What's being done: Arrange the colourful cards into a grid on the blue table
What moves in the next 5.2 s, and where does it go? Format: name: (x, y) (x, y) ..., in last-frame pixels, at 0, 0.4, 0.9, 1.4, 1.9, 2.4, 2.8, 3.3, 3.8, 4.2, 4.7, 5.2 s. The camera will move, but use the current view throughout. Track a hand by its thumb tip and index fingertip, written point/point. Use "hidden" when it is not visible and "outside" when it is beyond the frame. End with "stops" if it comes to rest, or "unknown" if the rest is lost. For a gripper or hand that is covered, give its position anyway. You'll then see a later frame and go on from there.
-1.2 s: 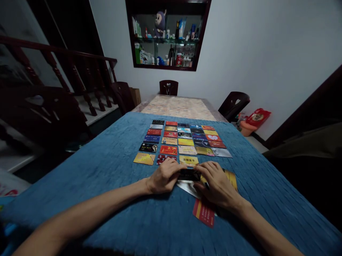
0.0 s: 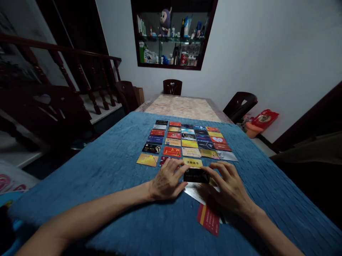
black card with gold lettering: (196, 176) (192, 172) (166, 152) (151, 148) (150, 149) (150, 148) (152, 147) stops
dark red card: (208, 219) (208, 219) (208, 219) (208, 219) (208, 219) (208, 219) (208, 219) (208, 219) (208, 219) (208, 219) (215, 213) (223, 203)
left hand: (186, 182)/(191, 167) (184, 178)/(190, 162) (159, 157)/(165, 144) (147, 151)/(152, 142) (145, 152)/(150, 145) (144, 151)/(149, 146) (145, 150)/(148, 147) (145, 149)/(147, 145) (153, 149)/(154, 151) (181, 179)/(178, 182) (219, 243)/(206, 224) (228, 241)/(221, 211)
right hand: (207, 178)/(201, 168) (201, 177)/(199, 164) (180, 158)/(174, 150) (162, 153)/(159, 148) (159, 154)/(157, 150) (158, 153)/(158, 150) (159, 153)/(158, 150) (175, 149)/(173, 149) (205, 161)/(201, 163) (218, 178)/(213, 180) (216, 192)/(214, 192) (220, 188)/(215, 188)

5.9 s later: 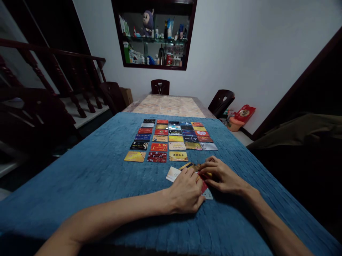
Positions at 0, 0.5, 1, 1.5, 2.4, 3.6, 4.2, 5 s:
dark red card: (203, 186) (203, 183) (204, 175) (203, 169) (208, 167) (199, 162) (200, 158) (196, 156)
left hand: (206, 200)/(201, 184) (204, 196)/(197, 187) (197, 176)/(196, 177) (192, 169)/(194, 171) (198, 165)/(202, 164) (187, 158)/(191, 158) (190, 159)/(194, 155) (187, 158)/(191, 151)
right hand: (204, 179)/(198, 178) (207, 182)/(199, 178) (207, 174)/(203, 173) (209, 171)/(208, 173) (209, 163)/(206, 162) (202, 168)/(199, 156) (206, 163)/(204, 151) (205, 161)/(203, 147)

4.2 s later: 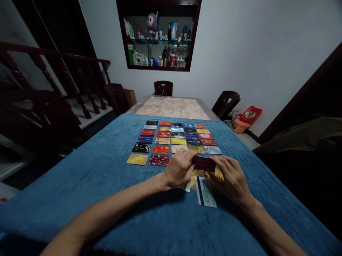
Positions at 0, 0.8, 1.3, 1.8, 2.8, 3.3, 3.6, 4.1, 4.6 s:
dark red card: (204, 164) (197, 161) (168, 141) (150, 130) (144, 131) stops
left hand: (193, 164)/(198, 160) (190, 162)/(194, 155) (164, 148)/(170, 139) (146, 134)/(151, 129) (141, 136)/(144, 133) (142, 136)/(144, 135) stops
right hand: (210, 168)/(208, 156) (209, 166)/(207, 152) (183, 148)/(177, 135) (162, 135)/(160, 128) (154, 135)/(153, 134) stops

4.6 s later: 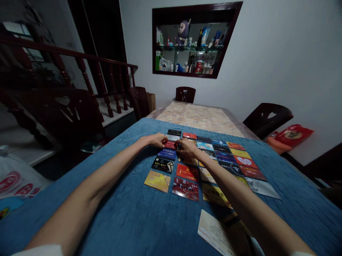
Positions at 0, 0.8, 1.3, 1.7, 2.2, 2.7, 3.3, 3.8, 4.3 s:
silver card with black stripe: (256, 247) (256, 247) (256, 247) (256, 247) (256, 247) outside outside (268, 249) (270, 247)
left hand: (163, 146)/(164, 146) (162, 146)/(163, 146) (165, 141)/(167, 140) (172, 144)/(172, 146) (206, 184)/(205, 187) outside outside/(265, 255) outside/(260, 247) outside/(260, 248)
right hand: (177, 150)/(175, 147) (179, 149)/(175, 145) (189, 152)/(185, 148) (208, 161)/(204, 163) (239, 196)/(236, 200) (260, 222)/(254, 224) (282, 247)/(276, 242) outside/(276, 251) outside

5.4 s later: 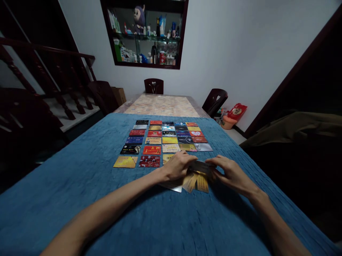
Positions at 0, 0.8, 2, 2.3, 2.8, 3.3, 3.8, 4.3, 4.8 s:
silver card with black stripe: (200, 167) (197, 160) (188, 156) (170, 147) (145, 129) (140, 124) (140, 126) stops
left hand: (187, 166)/(198, 161) (184, 159)/(195, 153) (179, 158)/(184, 148) (163, 152)/(167, 144) (140, 134)/(144, 127) (135, 128)/(137, 126) (136, 130)/(139, 128) stops
right hand: (211, 168)/(203, 165) (203, 165)/(199, 154) (194, 160)/(190, 148) (178, 152)/(173, 141) (154, 132)/(150, 127) (148, 127)/(146, 127) (147, 129)/(146, 130) stops

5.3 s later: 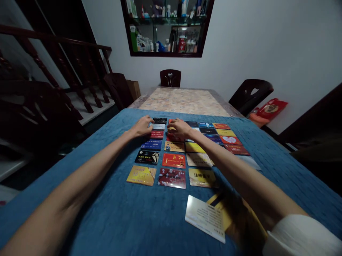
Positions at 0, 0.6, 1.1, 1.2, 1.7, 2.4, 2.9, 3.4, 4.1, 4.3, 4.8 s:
gold card with black stripe: (255, 219) (255, 219) (255, 219) (255, 219) (267, 217) (283, 215) (298, 212) (321, 233) (290, 234) (270, 219) (258, 208)
left hand: (151, 126)/(154, 124) (168, 142)/(170, 144) (206, 174)/(205, 177) (216, 183)/(213, 184) (281, 238)/(261, 218) (291, 252)/(279, 232) (291, 251)/(274, 227) (278, 214)/(295, 208) (260, 210)/(258, 210) (239, 196)/(242, 197) (231, 190)/(236, 189)
right hand: (170, 131)/(167, 129) (190, 144)/(187, 146) (228, 167)/(223, 169) (239, 174)/(231, 173) (252, 190)/(247, 186) (267, 195)/(268, 200) (289, 186)/(292, 194) (288, 186)/(281, 191) (263, 196)/(254, 195) (273, 198)/(261, 197) (263, 201)/(253, 198)

